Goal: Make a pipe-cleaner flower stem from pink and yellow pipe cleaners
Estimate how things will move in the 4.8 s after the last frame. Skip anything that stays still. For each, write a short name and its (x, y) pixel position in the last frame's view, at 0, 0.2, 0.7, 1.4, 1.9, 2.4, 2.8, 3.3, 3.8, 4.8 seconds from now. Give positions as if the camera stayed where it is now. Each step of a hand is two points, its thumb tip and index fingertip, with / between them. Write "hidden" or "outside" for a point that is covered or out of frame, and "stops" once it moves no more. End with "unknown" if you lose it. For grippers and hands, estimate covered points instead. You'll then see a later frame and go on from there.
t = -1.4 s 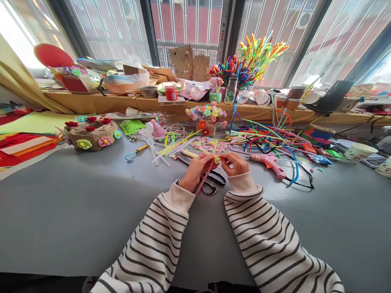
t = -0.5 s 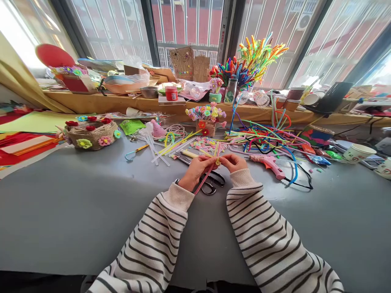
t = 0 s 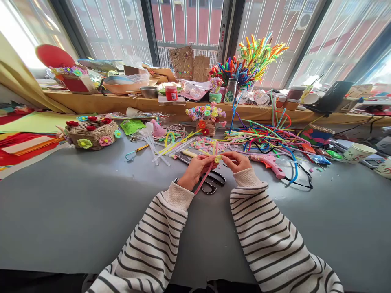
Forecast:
right hand: (223, 158)/(221, 156) (222, 158)/(222, 160) (224, 156)/(221, 157) (222, 159)/(219, 159) (219, 159)/(219, 162) (223, 158)/(226, 165) (225, 157)/(223, 155) (221, 158)/(220, 160) (221, 159)/(225, 163) (223, 159)/(223, 162)

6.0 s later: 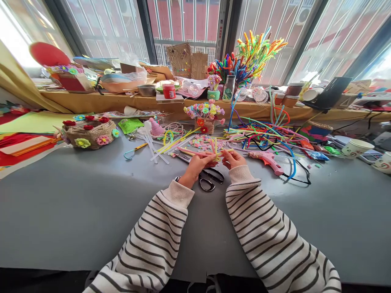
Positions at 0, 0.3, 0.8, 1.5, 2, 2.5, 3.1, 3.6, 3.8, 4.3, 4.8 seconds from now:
left hand: (218, 156)/(217, 157) (220, 160)/(219, 161) (217, 155)/(216, 157) (216, 155)/(216, 154) (215, 156)/(214, 153) (213, 155)/(213, 153) (215, 157)/(211, 152) (214, 156)/(209, 154) (215, 156)/(208, 154) (219, 157)/(214, 154) (215, 155)/(206, 151)
right hand: (224, 150)/(223, 153) (224, 151)/(223, 155) (224, 151)/(224, 152) (221, 153)/(223, 151) (222, 156)/(218, 154) (221, 157)/(215, 156) (221, 153)/(220, 156) (221, 156)/(218, 155) (219, 156)/(218, 158) (221, 156)/(224, 161) (221, 154)/(221, 158)

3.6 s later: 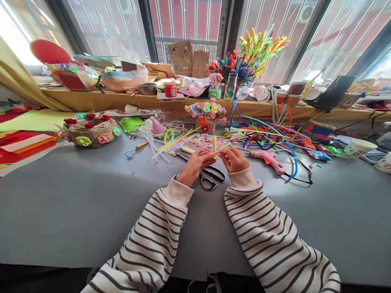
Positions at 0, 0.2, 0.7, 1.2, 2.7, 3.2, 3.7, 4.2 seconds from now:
right hand: (222, 155)/(219, 154) (220, 155)/(219, 157) (222, 155)/(224, 160) (222, 153)/(222, 157) (218, 154)/(220, 158) (221, 155)/(220, 157) (220, 154)/(219, 157) (219, 157)/(217, 157)

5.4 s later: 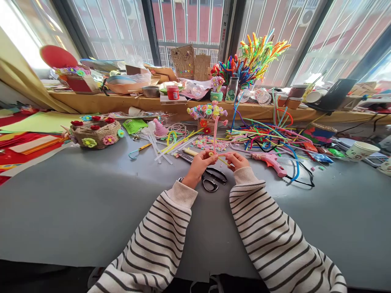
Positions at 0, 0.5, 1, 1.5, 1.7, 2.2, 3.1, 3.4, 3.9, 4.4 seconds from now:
pink and yellow pipe-cleaner flower: (214, 154) (219, 161) (213, 156) (218, 159) (214, 156) (211, 156) (214, 156) (213, 157) (218, 157) (218, 157)
left hand: (218, 157)/(216, 155) (220, 166)/(218, 159) (215, 157)/(211, 155) (217, 160)/(214, 158) (213, 155)/(210, 154) (214, 156)/(209, 155) (216, 157)/(210, 155) (215, 155)/(210, 155) (217, 159)/(217, 156) (218, 159)/(216, 157)
right hand: (226, 154)/(227, 156) (226, 155)/(227, 158) (219, 162)/(219, 156) (224, 155)/(222, 156) (219, 161)/(217, 156) (215, 160)/(216, 163) (219, 157)/(220, 157) (216, 160)/(218, 158) (225, 154)/(226, 153) (223, 155)/(223, 154)

